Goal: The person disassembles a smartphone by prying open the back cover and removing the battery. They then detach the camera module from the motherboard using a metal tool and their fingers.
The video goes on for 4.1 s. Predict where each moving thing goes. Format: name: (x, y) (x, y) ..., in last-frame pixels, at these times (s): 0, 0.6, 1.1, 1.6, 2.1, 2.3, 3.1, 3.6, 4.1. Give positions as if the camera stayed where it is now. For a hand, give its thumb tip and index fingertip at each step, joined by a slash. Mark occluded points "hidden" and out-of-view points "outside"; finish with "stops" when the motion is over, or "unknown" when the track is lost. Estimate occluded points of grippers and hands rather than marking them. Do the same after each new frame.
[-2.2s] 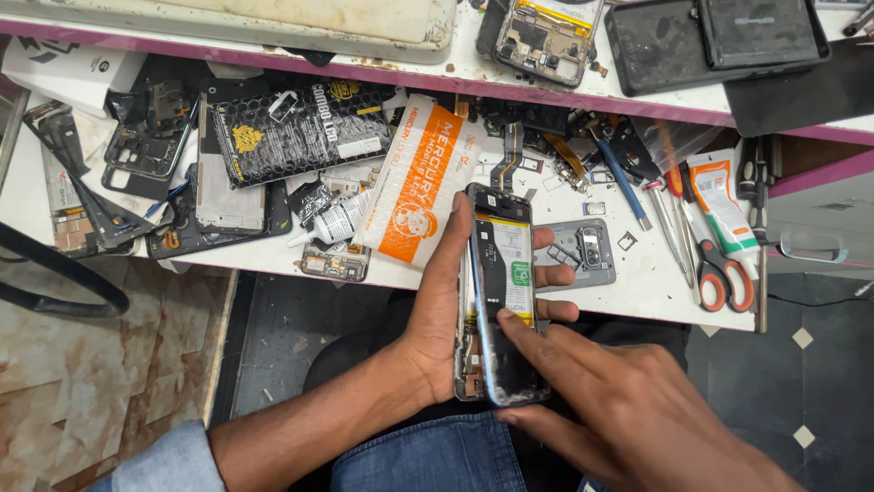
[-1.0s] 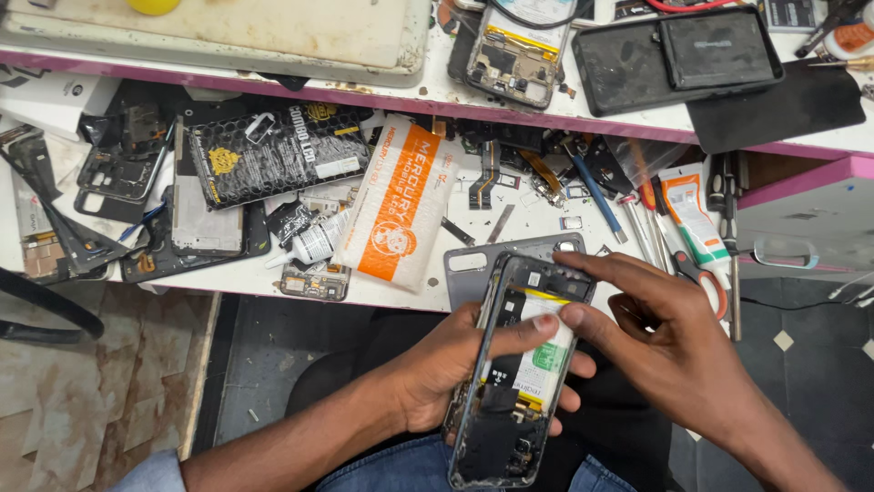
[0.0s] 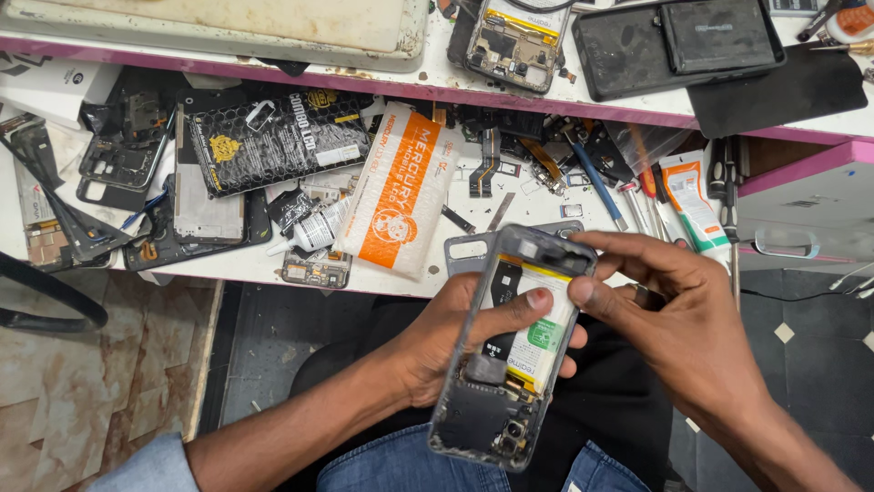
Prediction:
opened smartphone body with battery and motherboard: (513, 347) (491, 344) (496, 360) (506, 362) (505, 359) (511, 365) (510, 366) (517, 366) (510, 360)
black phone mid-frame with blue rim: (511, 348) (489, 341) (510, 355) (518, 354) (511, 351) (522, 356) (513, 356) (525, 356) (511, 351)
small flat metal pry tool: hidden (574, 311) (597, 281) (595, 285) (595, 284) (595, 291) (596, 308) (601, 304) (583, 308)
left hand: (541, 295)/(571, 299) (520, 275)/(534, 312) (528, 295)/(544, 334) (541, 302)/(568, 341) (538, 298)/(573, 340) (553, 303)/(572, 320) (535, 304)/(566, 336) (549, 314)/(564, 320) (535, 287)/(568, 324)
right hand: (583, 290)/(582, 240) (590, 324)/(576, 316) (616, 299)/(609, 267) (612, 309)/(612, 270) (610, 306)/(612, 267) (609, 317)/(620, 277) (607, 328)/(625, 295) (617, 327)/(629, 291) (599, 328)/(602, 287)

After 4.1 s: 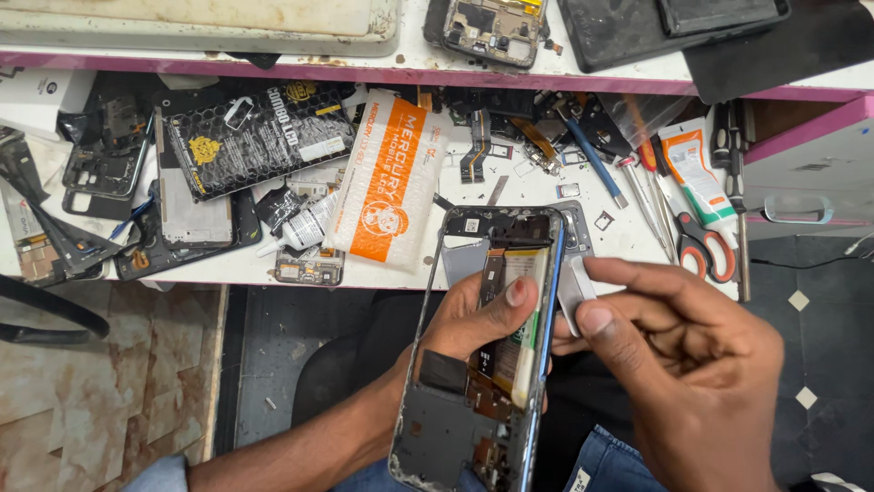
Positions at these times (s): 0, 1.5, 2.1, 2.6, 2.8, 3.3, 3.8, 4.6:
opened smartphone body with battery and motherboard: (501, 350) (510, 361) (392, 239) (424, 258) (434, 265) (470, 289) (511, 339) (520, 293)
black phone mid-frame with blue rim: (478, 353) (435, 379) (561, 210) (525, 234) (523, 236) (522, 221) stops
small flat metal pry tool: (575, 291) hidden hidden hidden hidden (617, 248) (621, 247) (629, 245)
left hand: (521, 274)/(561, 309) (550, 322)/(556, 301) (410, 195)/(408, 184) (442, 212)/(439, 200) (453, 216)/(457, 209) (492, 247)/(497, 233) (544, 345)/(540, 315) (524, 283)/(526, 226)
right hand: (591, 312)/(594, 268) (544, 318)/(546, 266) (679, 203)/(670, 183) (604, 226)/(615, 200) (606, 219)/(611, 203) (631, 249)/(658, 267) (563, 309)/(559, 263) (567, 310)/(563, 305)

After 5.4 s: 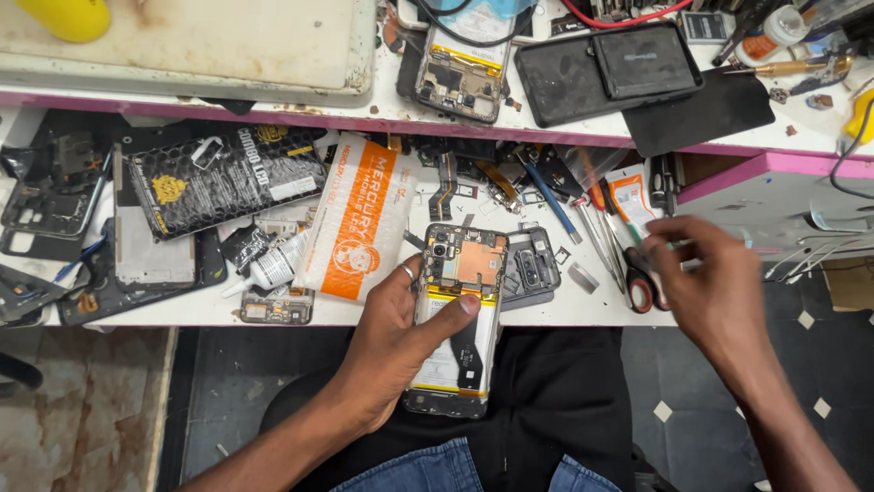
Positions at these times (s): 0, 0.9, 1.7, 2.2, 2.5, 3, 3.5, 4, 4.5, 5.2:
opened smartphone body with battery and motherboard: (457, 321) (464, 328) (480, 338) (480, 336) (479, 333) (482, 334) (484, 336) (479, 337) (487, 342) (490, 356)
small flat metal pry tool: (583, 277) (582, 272) (508, 299) (497, 311) (508, 299) (500, 307) (525, 298) (512, 307) (542, 298) hidden
left hand: (476, 302)/(474, 263) (484, 311)/(486, 280) (497, 324)/(496, 297) (500, 328)/(494, 306) (500, 325)/(496, 301) (498, 330)/(489, 308) (505, 330)/(503, 299) (504, 337)/(496, 299) (509, 341)/(504, 300) (506, 343)/(516, 305)
right hand: (651, 242)/(647, 229) (590, 283)/(600, 272) (530, 317)/(522, 296) (520, 327)/(511, 311) (532, 317)/(530, 291) (528, 329)/(521, 308) (544, 313)/(540, 295) (534, 327)/(527, 308) (553, 305)/(544, 285) (517, 326)/(519, 308)

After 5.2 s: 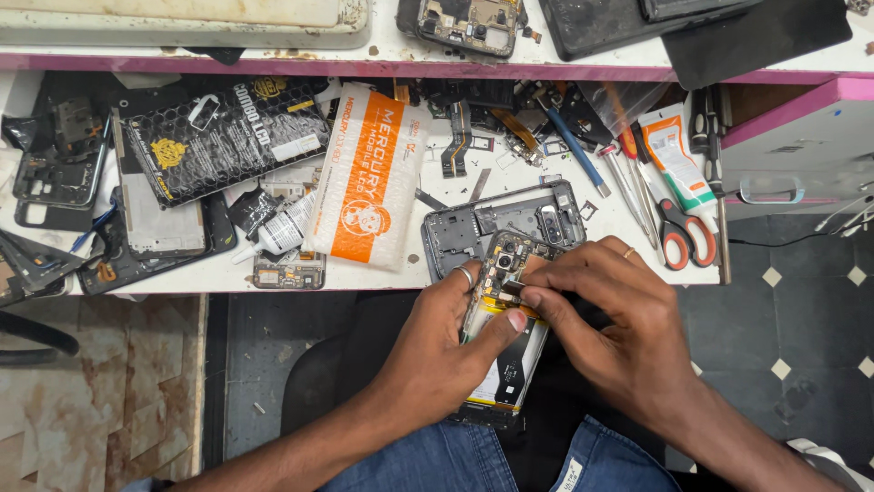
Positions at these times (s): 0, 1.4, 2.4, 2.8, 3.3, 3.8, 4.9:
opened smartphone body with battery and motherboard: (505, 329) (508, 319) (522, 334) (531, 339) (525, 348) (542, 355) (520, 349)
small flat metal pry tool: hidden hidden (577, 261) (582, 265) (581, 273) (580, 279) (553, 265)
left hand: (522, 316)/(534, 274) (520, 300)/(527, 276) (537, 334)/(530, 300) (547, 349)/(548, 309) (544, 349)/(550, 310) (557, 362)/(559, 314) (541, 344)/(540, 309)
right hand: (535, 297)/(537, 278) (633, 226)/(619, 210) (603, 260)/(600, 233) (606, 260)/(606, 238) (590, 278)/(585, 261) (607, 275)/(597, 260) (570, 276)/(574, 270)

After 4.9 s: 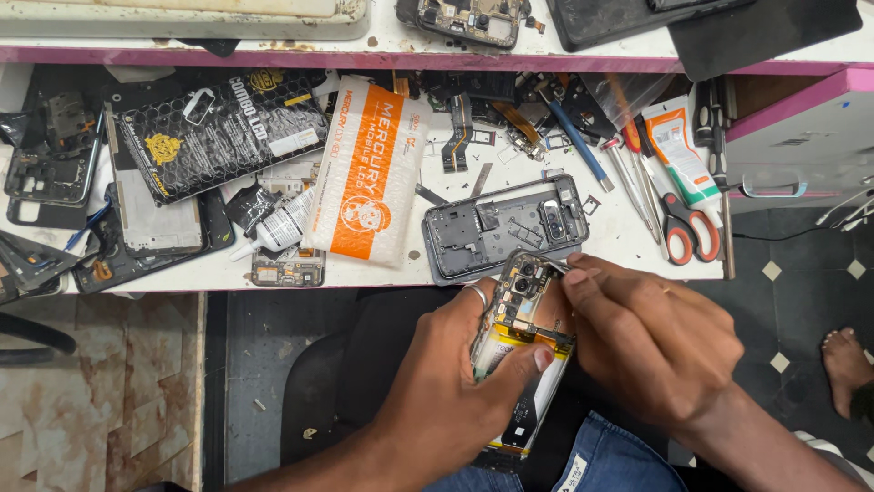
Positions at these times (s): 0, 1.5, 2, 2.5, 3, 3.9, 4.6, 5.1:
opened smartphone body with battery and motherboard: (524, 354) (535, 364) (537, 362) (529, 358) (535, 363) (534, 376) (514, 360) (506, 348)
small flat metal pry tool: (559, 268) (604, 269) (614, 269) (596, 290) (609, 275) (596, 296) (603, 260) (576, 269)
left hand: (547, 350)/(545, 313) (560, 360)/(564, 316) (558, 355)/(565, 308) (553, 349)/(556, 309) (561, 357)/(568, 309) (557, 377)/(569, 263) (543, 337)/(534, 248) (529, 321)/(515, 232)
right hand: (577, 279)/(581, 274) (626, 266)/(623, 248) (640, 267)/(642, 247) (628, 276)/(626, 269) (635, 269)/(619, 256) (606, 276)/(584, 287) (625, 247)/(608, 244) (598, 268)/(600, 253)

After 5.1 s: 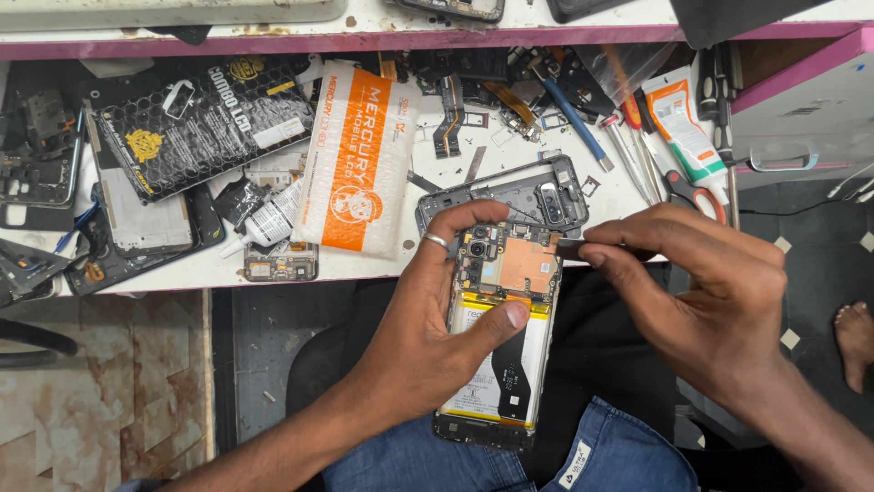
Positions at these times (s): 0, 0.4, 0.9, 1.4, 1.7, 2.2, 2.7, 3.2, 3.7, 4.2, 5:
opened smartphone body with battery and motherboard: (500, 333) (508, 341) (499, 333) (506, 335) (514, 331) (515, 337) (508, 350) (518, 355) stops
small flat metal pry tool: (572, 250) (589, 272) (579, 255) (600, 265) (629, 217) (580, 252) (561, 249) (586, 272) (592, 281) (585, 272) (582, 269)
left hand: (523, 305)/(507, 213) (536, 325)/(523, 227) (527, 312)/(511, 211) (532, 320)/(511, 213) (535, 321)/(525, 217) (530, 330)/(536, 230) (532, 338)/(536, 227) (539, 349)/(545, 245) (547, 362)/(552, 253) (540, 358)/(544, 231) (542, 354)/(534, 246)
right hand: (594, 248)/(597, 231) (604, 261)/(593, 253) (602, 255)/(606, 238) (627, 258)/(610, 241) (650, 214)/(639, 192) (614, 258)/(603, 234) (598, 260)/(583, 237) (601, 259)/(583, 257) (601, 255)/(579, 265) (599, 249)/(577, 259) (594, 247)/(572, 258)

